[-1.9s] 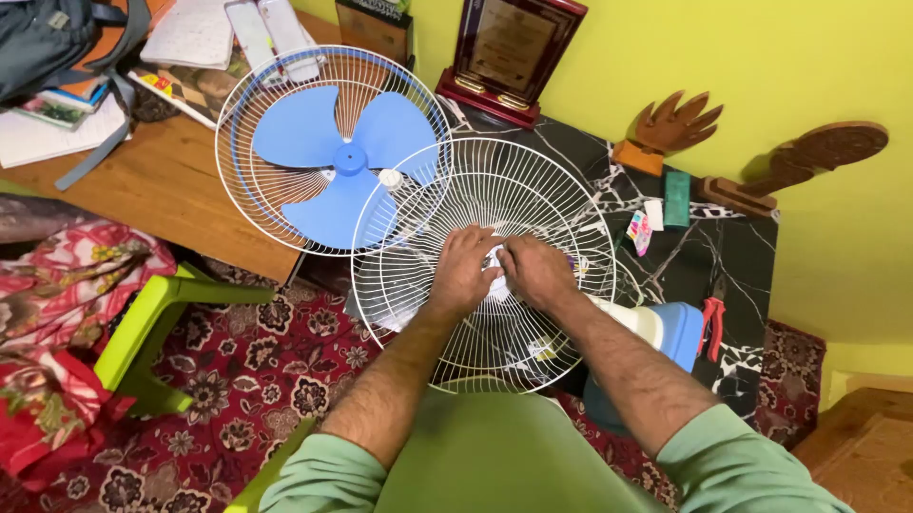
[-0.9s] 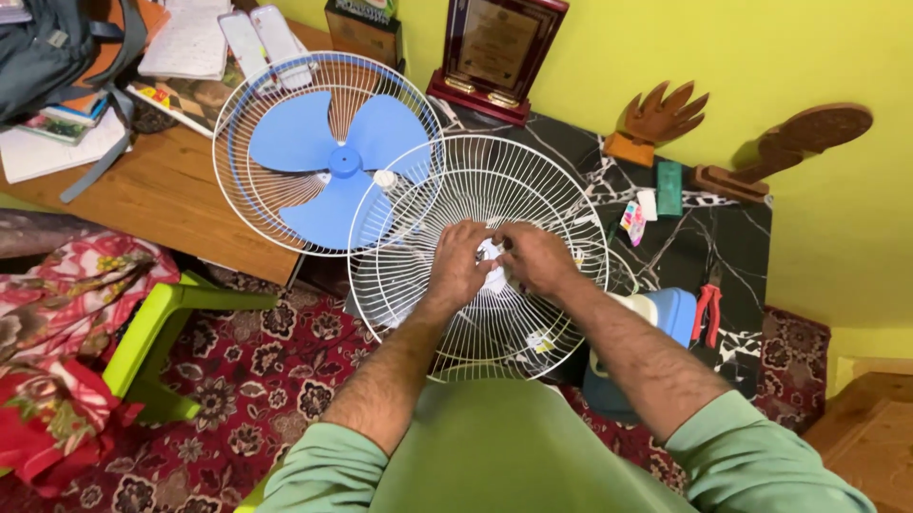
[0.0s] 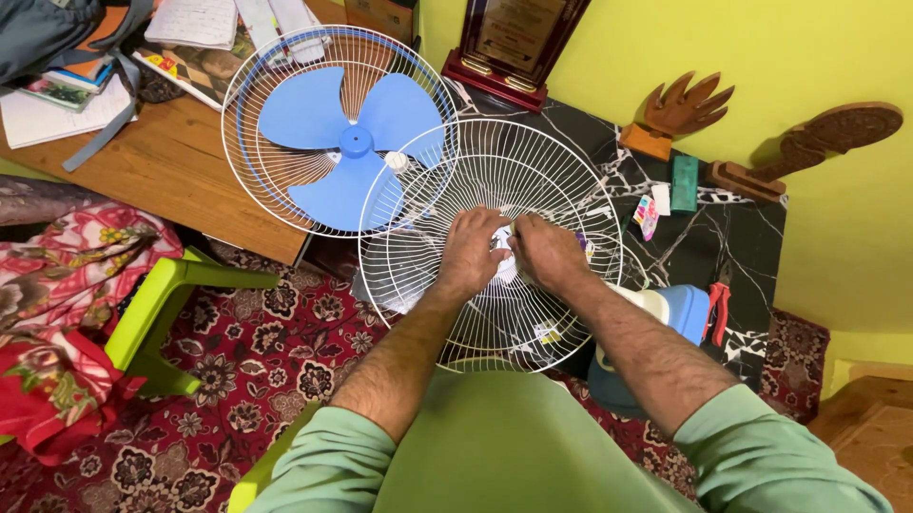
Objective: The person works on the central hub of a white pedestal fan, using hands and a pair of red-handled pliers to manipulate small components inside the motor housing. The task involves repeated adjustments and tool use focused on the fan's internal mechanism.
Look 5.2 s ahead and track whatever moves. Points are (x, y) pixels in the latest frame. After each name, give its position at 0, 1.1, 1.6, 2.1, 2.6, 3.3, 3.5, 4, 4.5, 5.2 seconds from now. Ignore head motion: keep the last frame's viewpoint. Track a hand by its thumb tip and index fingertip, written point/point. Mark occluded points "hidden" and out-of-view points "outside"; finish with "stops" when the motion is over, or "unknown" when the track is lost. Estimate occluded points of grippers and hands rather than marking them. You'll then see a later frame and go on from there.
left hand: (511, 256)/(510, 222) (512, 254)/(510, 219) (512, 255)/(511, 220) (511, 253)/(510, 219) (511, 254)/(509, 220) (506, 255)/(504, 210) (507, 256)/(505, 211) (503, 256)/(502, 209) (477, 256)/(496, 201) (474, 257)/(496, 200)
right hand: (509, 241)/(523, 234) (539, 241)/(525, 239) (538, 240)/(524, 238) (540, 244)/(526, 235) (528, 239)/(522, 236) (510, 248)/(527, 238) (507, 246)/(526, 248) (510, 251)/(528, 239) (514, 255)/(526, 237) (509, 246)/(529, 249)

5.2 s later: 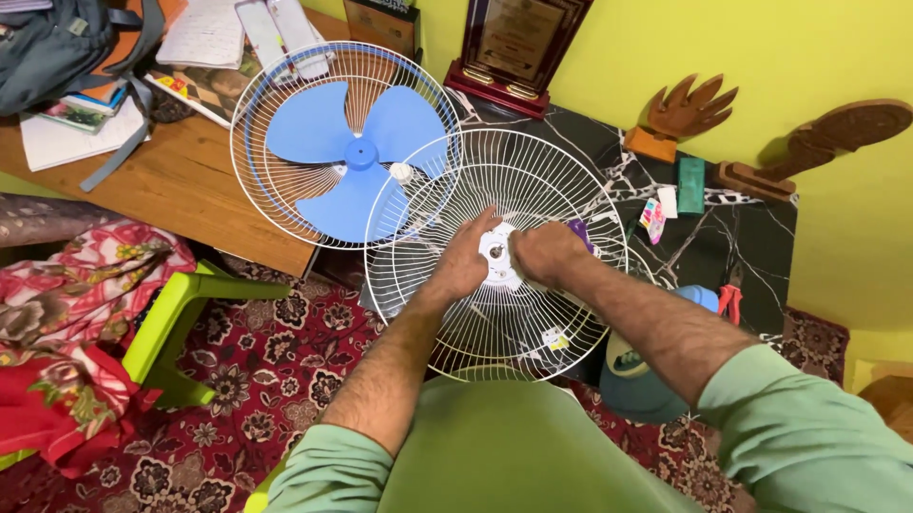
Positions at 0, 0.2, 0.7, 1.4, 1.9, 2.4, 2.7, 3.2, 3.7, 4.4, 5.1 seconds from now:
left hand: (479, 263)/(499, 206) (479, 262)/(499, 207) (478, 261)/(502, 210) (477, 259)/(500, 207) (482, 258)/(498, 209) (483, 260)/(498, 211) (478, 259)/(496, 212) (484, 257)/(499, 209) (501, 257)/(503, 209) (513, 266)/(509, 213) (599, 253)/(606, 209)
right hand: (514, 251)/(534, 254) (508, 248)/(535, 266) (517, 258)/(527, 235) (518, 256)/(534, 247) (519, 247)/(528, 246) (516, 259)/(528, 253) (523, 260)/(530, 246) (521, 251)/(530, 241) (539, 254)/(542, 237) (525, 244)/(528, 243) (583, 251)/(584, 232)

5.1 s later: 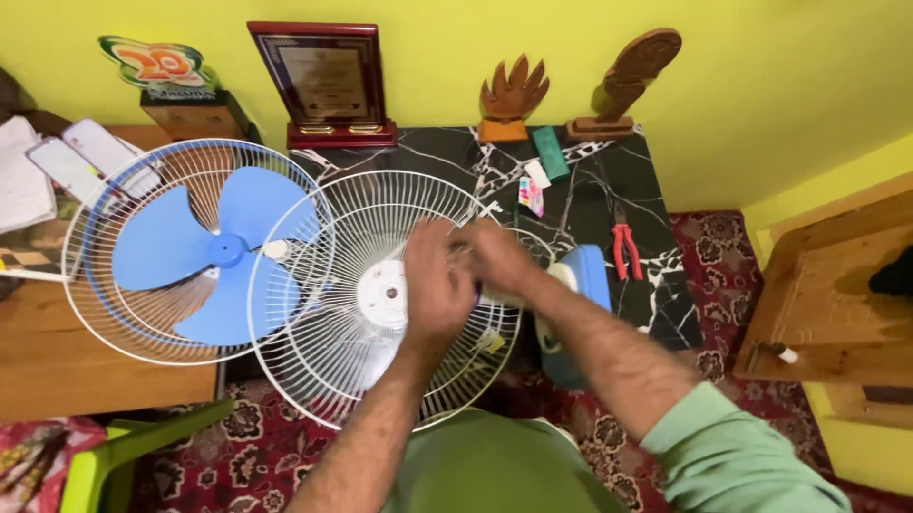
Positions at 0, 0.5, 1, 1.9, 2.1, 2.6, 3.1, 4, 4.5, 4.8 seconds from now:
left hand: (461, 266)/(446, 226) (541, 215)/(540, 205) (514, 250)/(512, 247) (518, 260)/(518, 257) (516, 258)/(516, 255) (504, 261)/(500, 256) (516, 244)/(512, 240) (535, 224)/(535, 230) (393, 270)/(398, 261) (345, 268)/(349, 262)
right hand: (459, 263)/(454, 245) (571, 218)/(566, 213) (553, 256)/(557, 256) (552, 242)/(550, 246) (557, 248)/(556, 248) (549, 244)/(545, 241) (570, 197)/(558, 193) (544, 190)/(532, 188) (405, 264)/(395, 256) (360, 264)/(357, 252)

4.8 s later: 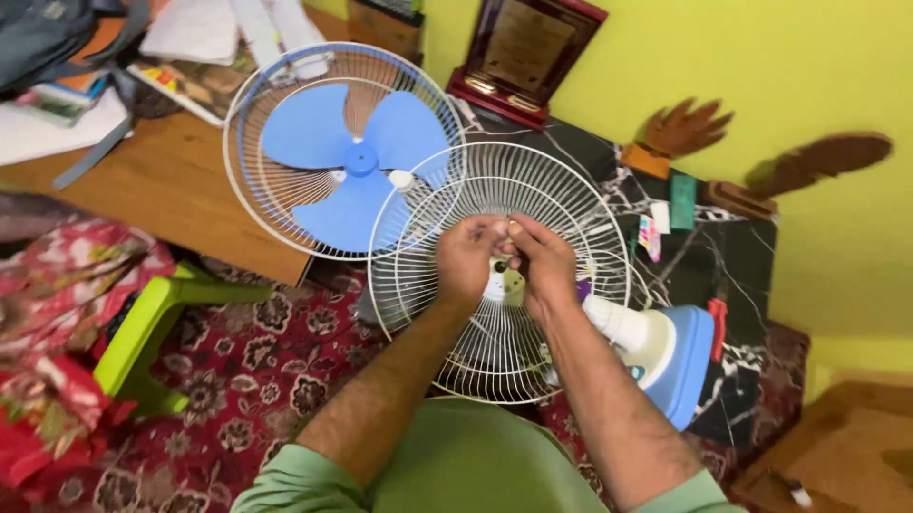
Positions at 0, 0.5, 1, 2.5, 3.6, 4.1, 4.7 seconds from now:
left hand: (501, 225)/(504, 222) (482, 245)/(479, 245) (483, 243)/(482, 243) stops
right hand: (515, 228)/(512, 218) (507, 250)/(503, 245) (506, 254)/(502, 249) (506, 254)/(506, 251) (511, 262)/(504, 245) (505, 255)/(505, 250) (509, 253)/(502, 250)

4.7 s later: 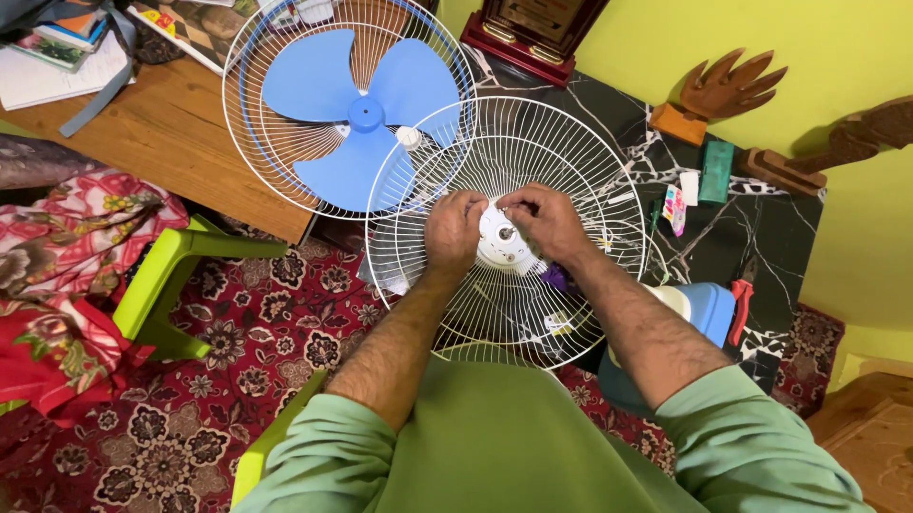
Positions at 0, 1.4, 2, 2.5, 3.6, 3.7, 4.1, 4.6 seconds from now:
right hand: (508, 213)/(501, 209) (506, 213)/(504, 209) (502, 214)/(506, 213) (501, 214)/(508, 215) (501, 215)/(507, 211) (502, 215)/(504, 210) (509, 206)/(504, 201) (494, 244)/(488, 231)

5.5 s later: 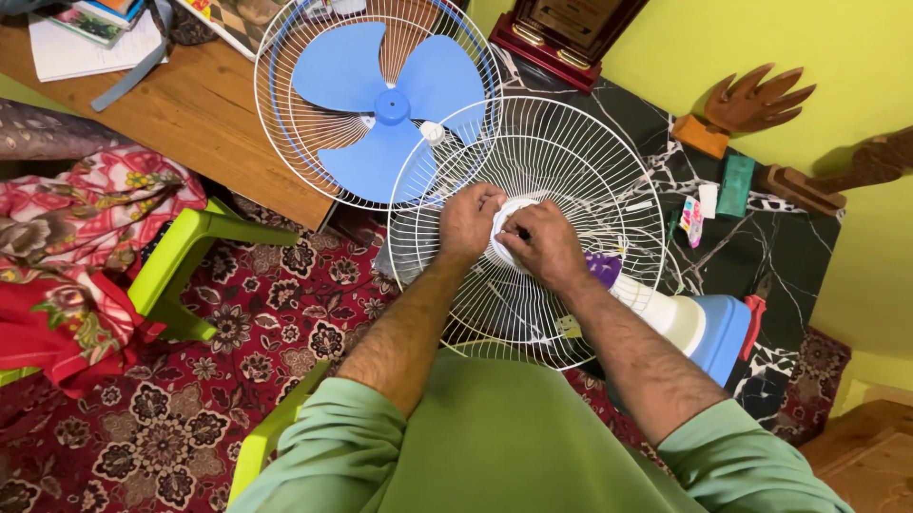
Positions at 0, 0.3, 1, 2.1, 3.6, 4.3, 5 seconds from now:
left hand: (502, 198)/(501, 198) (503, 198)/(501, 197) (501, 199)/(501, 200) (509, 198)/(512, 201) (486, 195)/(488, 194) (522, 250)/(524, 258) (510, 243)/(507, 240)
right hand: (500, 242)/(509, 231) (492, 248)/(511, 226) (502, 252)/(512, 234) (508, 227)/(517, 216) (497, 233)/(498, 216) (527, 258)/(528, 249) (529, 253)/(529, 252)

